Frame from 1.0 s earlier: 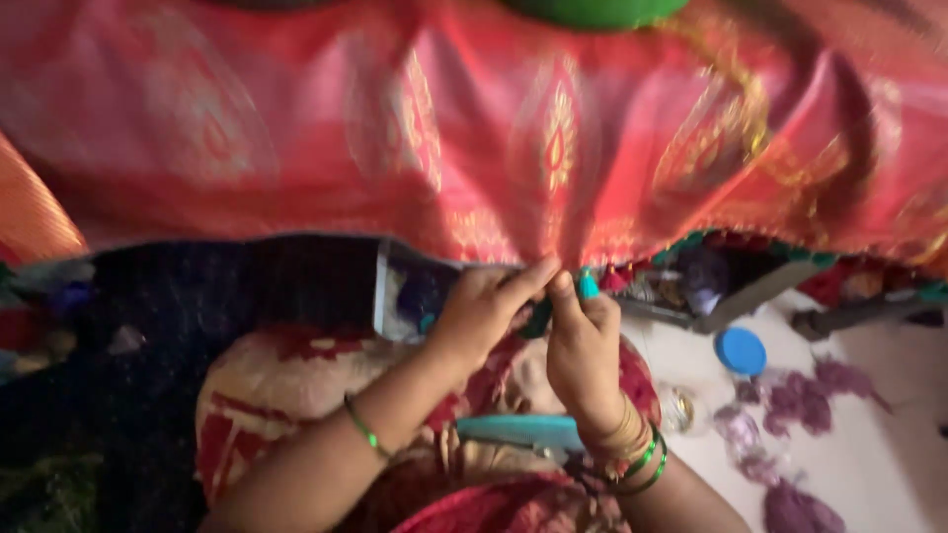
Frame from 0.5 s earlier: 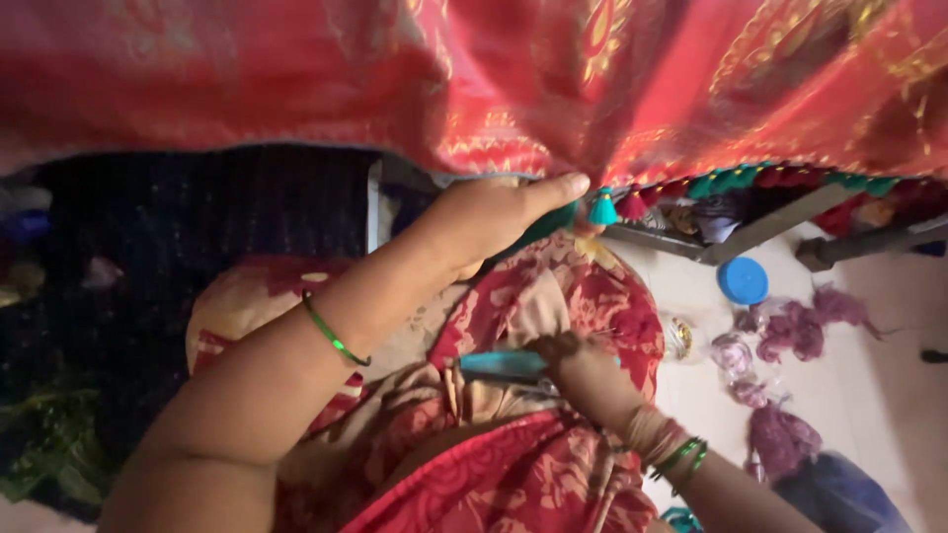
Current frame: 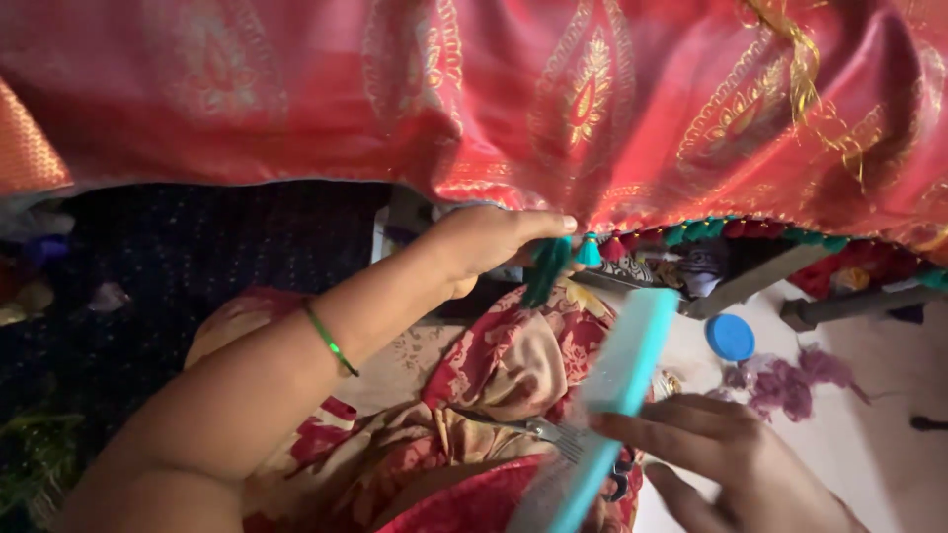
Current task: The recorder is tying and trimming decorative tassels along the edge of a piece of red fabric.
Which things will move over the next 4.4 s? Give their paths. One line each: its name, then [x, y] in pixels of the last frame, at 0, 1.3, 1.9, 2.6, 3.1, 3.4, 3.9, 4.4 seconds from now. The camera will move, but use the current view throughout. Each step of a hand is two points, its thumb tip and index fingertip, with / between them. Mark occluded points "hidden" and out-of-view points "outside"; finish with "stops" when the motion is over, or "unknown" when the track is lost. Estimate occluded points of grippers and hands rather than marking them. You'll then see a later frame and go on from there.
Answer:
teal comb: [604, 415] [608, 367] [509, 414] stops
dark green untrimmed tassel: [547, 266] [530, 278] [527, 307] [531, 297] [551, 280] [532, 295] [544, 306] [551, 272]
gold thread strands: [803, 74] [803, 74] [803, 74] [803, 74] [803, 74] [803, 74] [799, 91] [666, 130]
left hand: [567, 224]/[574, 240] [563, 240]/[562, 241] [541, 294]/[544, 296] [549, 278]/[539, 267] [550, 262]/[562, 272] [549, 259]/[556, 258] [557, 263]/[559, 262] [544, 246]/[557, 256]
right hand: [645, 468]/[610, 419] [594, 390]/[568, 368] [562, 243]/[548, 251] [569, 249]/[560, 250] [565, 296]/[556, 298] [902, 201]/[862, 211] [819, 248]/[828, 241] [596, 338]/[595, 334]

